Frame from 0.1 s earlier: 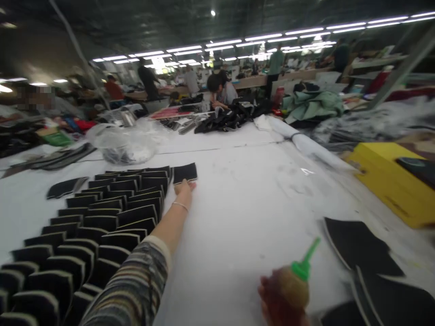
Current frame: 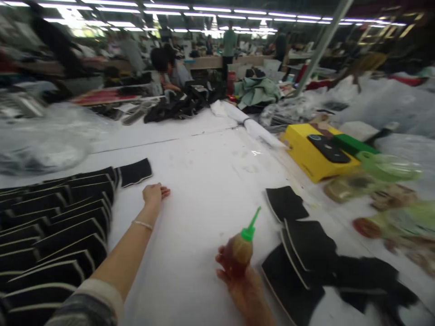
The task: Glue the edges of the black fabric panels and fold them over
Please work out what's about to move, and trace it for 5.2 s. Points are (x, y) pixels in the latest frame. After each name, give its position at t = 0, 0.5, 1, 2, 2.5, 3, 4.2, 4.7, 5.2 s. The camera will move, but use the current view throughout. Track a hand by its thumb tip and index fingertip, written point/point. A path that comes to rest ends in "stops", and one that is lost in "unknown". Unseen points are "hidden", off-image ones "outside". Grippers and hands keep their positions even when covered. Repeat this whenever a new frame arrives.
glue bottle with green nozzle: (239, 253) outside outside (353, 288) outside outside outside outside hidden
black fabric panel: (289, 285) (289, 285) (289, 285) (289, 285) outside hidden outside outside outside
black fabric panel: (286, 204) (289, 202) (297, 218) (210, 263) stops
left hand: (166, 183)/(167, 183) (290, 208)/(280, 206) (295, 226)/(292, 225) (262, 268)/(252, 241) unknown
right hand: (249, 268)/(235, 247) outside/(349, 295) outside/(434, 315) (380, 313)/(340, 273) unknown

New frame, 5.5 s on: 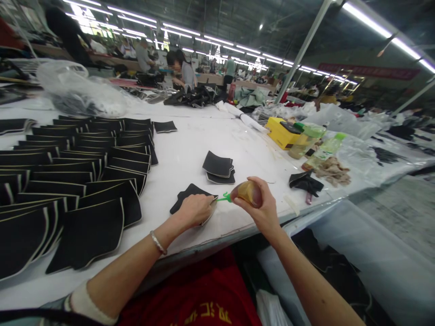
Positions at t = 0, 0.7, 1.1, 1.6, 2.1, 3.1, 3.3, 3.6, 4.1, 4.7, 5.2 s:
glue bottle with green nozzle: (245, 194) (245, 194) (245, 195) (243, 200) (246, 202) (241, 210) (249, 199) (246, 200) (259, 203) (272, 192) (273, 193)
black fabric panel: (192, 200) (194, 200) (193, 200) (193, 200) (194, 201) (193, 201) (194, 202) (193, 201) (196, 208) (188, 157) (168, 124)
left hand: (212, 202)/(214, 203) (209, 206)/(214, 202) (210, 207)/(213, 202) (209, 208)/(213, 201) (209, 208)/(213, 199) (210, 208)/(213, 199) (210, 208)/(213, 200) (210, 207)/(213, 199) (205, 202)/(206, 196) (176, 157)/(175, 160) (171, 123)/(169, 126)
right hand: (236, 198)/(248, 179) (237, 195)/(248, 181) (239, 196)/(249, 182) (239, 200)/(247, 187) (241, 204)/(250, 192) (240, 209)/(246, 194) (245, 201)/(255, 189) (243, 203)/(252, 190) (263, 198)/(260, 196) (280, 188)/(265, 183) unknown

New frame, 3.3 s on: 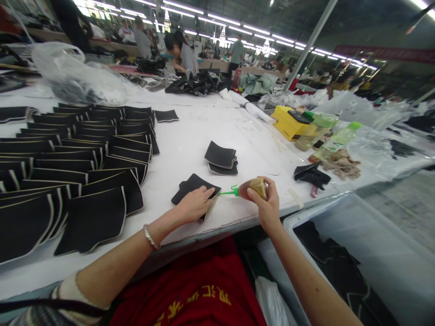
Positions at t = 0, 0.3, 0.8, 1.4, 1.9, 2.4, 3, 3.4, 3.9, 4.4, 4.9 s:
glue bottle with green nozzle: (251, 190) (249, 191) (262, 194) (276, 184) (277, 185) (278, 186) (281, 188) (278, 187) (271, 185) (270, 185) (251, 190)
black fabric panel: (195, 192) (195, 191) (197, 198) (189, 147) (168, 113) (167, 124) stops
black fabric panel: (221, 155) (221, 155) (221, 155) (221, 155) (221, 155) (221, 156) (203, 182) (205, 200) (194, 198) (193, 197) (189, 197)
left hand: (212, 198)/(215, 191) (211, 198)/(214, 190) (206, 193)/(208, 186) (177, 146)/(176, 150) (171, 111)/(170, 115) (220, 142)/(211, 140) (209, 166)/(218, 174) (211, 217)/(212, 196) (204, 213)/(203, 207) (207, 207)/(206, 202) (201, 201)/(208, 196)
right hand: (248, 192)/(258, 181) (246, 194)/(255, 181) (266, 189)/(263, 187) (284, 180)/(269, 175) unknown

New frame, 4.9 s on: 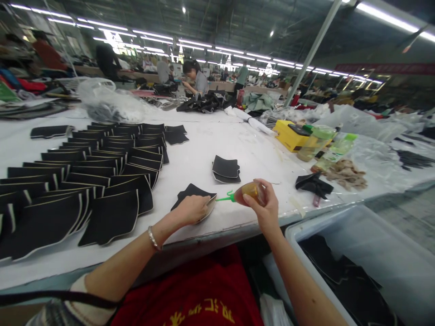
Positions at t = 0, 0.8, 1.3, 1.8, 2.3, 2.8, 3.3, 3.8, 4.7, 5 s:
glue bottle with green nozzle: (248, 194) (242, 191) (242, 195) (242, 195) (238, 205) (240, 203) (243, 197) (244, 202) (275, 185) (275, 186)
black fabric panel: (193, 200) (193, 199) (194, 199) (193, 199) (193, 200) (194, 200) (194, 200) (194, 200) (190, 150) (180, 138)
left hand: (204, 205)/(210, 202) (207, 206)/(210, 201) (207, 207)/(211, 201) (207, 207)/(210, 201) (207, 208)/(210, 200) (208, 209)/(210, 201) (207, 208)/(210, 199) (208, 208)/(211, 201) (184, 151)/(183, 153) (185, 135)/(184, 138)
right hand: (245, 195)/(256, 181) (236, 193)/(245, 179) (238, 192)/(244, 183) (239, 195)/(246, 186) (236, 203)/(242, 191) (237, 204)/(243, 191) (242, 196)/(249, 185) (241, 201)/(247, 191) (283, 180)/(272, 176) (283, 181)/(270, 176)

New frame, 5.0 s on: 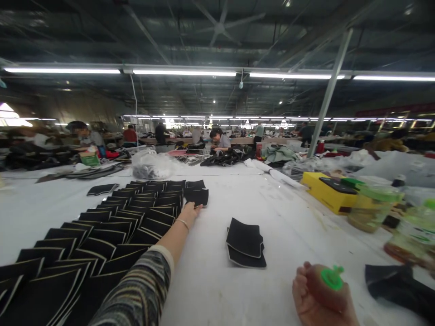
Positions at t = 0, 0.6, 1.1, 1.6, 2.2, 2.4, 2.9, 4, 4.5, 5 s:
glue bottle with green nozzle: (327, 287) (328, 286) (330, 288) (324, 286) (314, 288) (311, 291) (243, 288) (245, 282) (242, 305) (243, 306)
black fabric panel: (245, 237) (249, 237) (209, 319) (206, 312) (185, 292) (180, 290) stops
left hand: (201, 195)/(200, 198) (241, 242)/(237, 231) (214, 276)/(222, 286) (228, 323)/(220, 294) (206, 309)/(204, 294) (198, 294)/(197, 297) (199, 298)/(209, 286) (200, 302)/(208, 286) stops
right hand: (340, 281)/(313, 264) (343, 281)/(316, 269) (350, 286)/(319, 270) (343, 286)/(314, 272) (332, 280)/(305, 271) (326, 284)/(304, 276) (235, 295)/(249, 265) (238, 289)/(251, 264) (235, 302)/(245, 276) (236, 312)/(248, 285)

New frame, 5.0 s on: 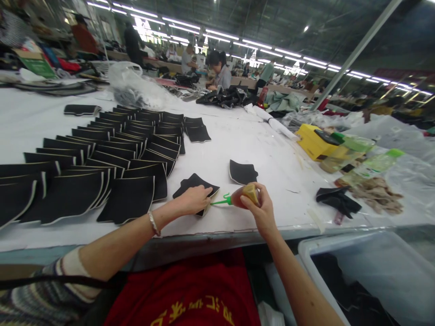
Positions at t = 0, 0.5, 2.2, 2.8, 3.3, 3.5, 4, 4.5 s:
glue bottle with green nozzle: (245, 197) (238, 206) (287, 194) (289, 195) (290, 193) (289, 194) (285, 193) (279, 192)
black fabric panel: (195, 190) (196, 191) (202, 200) (198, 134) stops
black fabric panel: (243, 172) (243, 172) (243, 172) (243, 172) (241, 184) (217, 202) (217, 203) (199, 198)
left hand: (208, 197)/(212, 191) (208, 198)/(213, 191) (199, 186)/(193, 184) (215, 145)/(213, 149) (237, 178)/(238, 171) (222, 187)/(233, 185) (218, 213)/(225, 199) (213, 209)/(212, 200)
right hand: (240, 198)/(248, 187) (237, 205)/(243, 192) (292, 191)/(276, 184) (291, 192)/(277, 184) (301, 191)/(282, 184) (299, 191)/(280, 183) (295, 191)/(279, 185) (290, 190)/(274, 186)

